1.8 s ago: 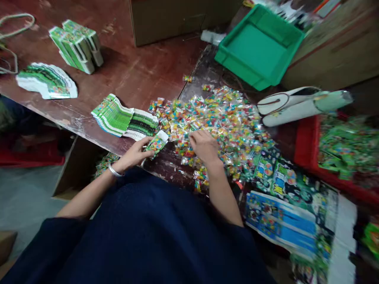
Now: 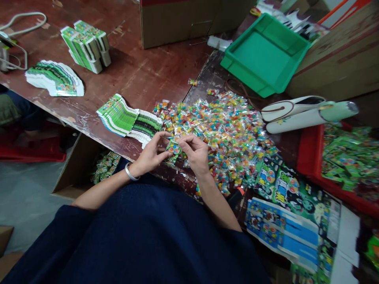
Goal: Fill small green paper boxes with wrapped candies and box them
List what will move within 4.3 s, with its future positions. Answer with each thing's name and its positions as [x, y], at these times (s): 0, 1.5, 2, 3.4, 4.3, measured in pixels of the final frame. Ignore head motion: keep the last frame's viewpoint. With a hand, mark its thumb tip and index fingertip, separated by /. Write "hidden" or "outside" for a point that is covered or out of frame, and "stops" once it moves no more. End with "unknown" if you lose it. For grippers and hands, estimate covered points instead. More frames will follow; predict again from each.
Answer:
small green paper box: [109, 106] [111, 106] [135, 124] [172, 147] [168, 153]
left hand: [174, 153]/[171, 137] [118, 108]/[107, 107] [132, 119]/[127, 118] [173, 151]/[170, 133] [171, 156]/[166, 141]
right hand: [177, 141]/[179, 142] [172, 145]/[170, 141] [170, 135]/[171, 129] [176, 144]/[180, 135] [171, 141]/[176, 145]

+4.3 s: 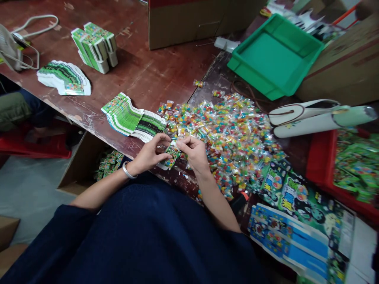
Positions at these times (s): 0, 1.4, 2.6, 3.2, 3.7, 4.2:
small green paper box: [171, 154] [176, 146] [175, 151] [172, 153] hidden hidden
left hand: [174, 157]/[169, 142] [173, 152]/[176, 146] [178, 155]/[170, 140] [174, 154]/[174, 142] [115, 141]/[117, 136] unknown
right hand: [175, 142]/[179, 146] [204, 132]/[204, 135] [179, 142]/[182, 146] [181, 142]/[176, 146] [181, 145]/[179, 140] [179, 149]/[177, 145]

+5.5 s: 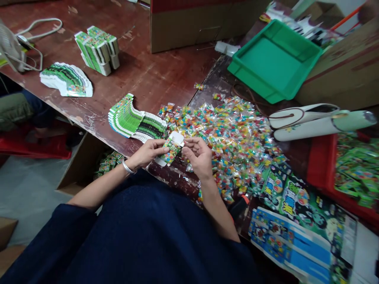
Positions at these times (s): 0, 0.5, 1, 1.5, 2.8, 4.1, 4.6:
small green paper box: [172, 148] [175, 152] [172, 158] [172, 159] [175, 148] [179, 152] [176, 152]
left hand: [173, 150]/[174, 151] [176, 154]/[175, 141] [174, 156]/[167, 145] [173, 157]/[174, 142] [173, 152]/[170, 150] [180, 158]/[179, 144] [177, 156]/[175, 142]
right hand: [179, 147]/[183, 147] [180, 147]/[180, 143] [177, 146]/[181, 148] [177, 144]/[182, 150] [199, 134]/[201, 134] [184, 147]/[184, 146] [180, 144]/[184, 145]

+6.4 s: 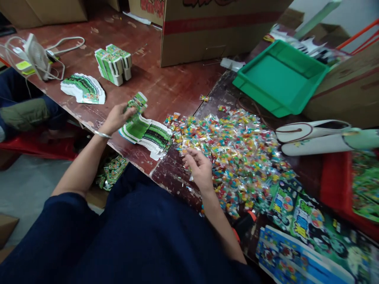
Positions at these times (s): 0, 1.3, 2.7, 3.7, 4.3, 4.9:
small green paper box: hidden [178, 157] [174, 167] [170, 170] [169, 174] [176, 166]
right hand: [185, 154]/[183, 149] [187, 157]/[189, 156] [180, 154]/[184, 159] [178, 161]/[178, 163] [176, 167]/[174, 166] [184, 155]/[183, 152]

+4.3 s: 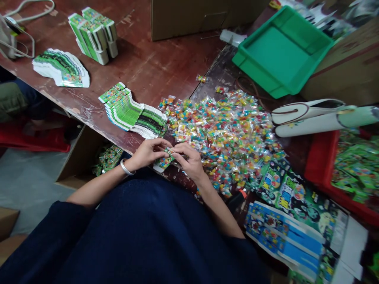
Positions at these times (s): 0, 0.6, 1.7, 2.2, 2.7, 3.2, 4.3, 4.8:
small green paper box: [164, 160] [171, 152] [176, 150] [177, 142] [177, 147] [175, 147] hidden hidden
small green paper box: [111, 92] [111, 92] [111, 92] [111, 92] [111, 92] [111, 92] [111, 92] [137, 114]
left hand: [170, 156]/[171, 148] [164, 156]/[167, 147] [172, 157]/[173, 151] [176, 151]/[176, 132] [179, 152]/[177, 138] [175, 149]/[173, 136] [108, 136]/[111, 131] unknown
right hand: [172, 153]/[170, 152] [180, 140]/[179, 138] [184, 143]/[177, 139] [182, 140]/[181, 136] [181, 143]/[183, 141] [178, 139]/[182, 139] [186, 145]/[185, 140] [186, 147]/[184, 144]

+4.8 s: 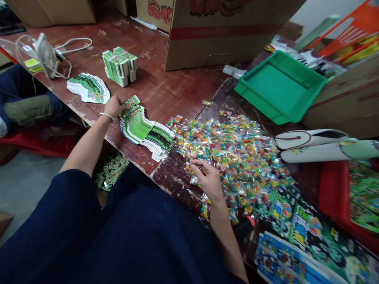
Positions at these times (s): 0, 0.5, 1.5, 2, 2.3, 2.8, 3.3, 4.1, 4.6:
small green paper box: [150, 130] [177, 156] [184, 154] [189, 168] [189, 171] [181, 168] [173, 171] [175, 162] [183, 167]
right hand: [191, 165]/[190, 162] [179, 152]/[183, 157] [187, 158]/[185, 160] [187, 159]/[187, 160] [178, 161]/[187, 156] [183, 155]/[187, 161] [186, 161]/[185, 160] [201, 156]/[197, 155] [190, 160]/[192, 158]

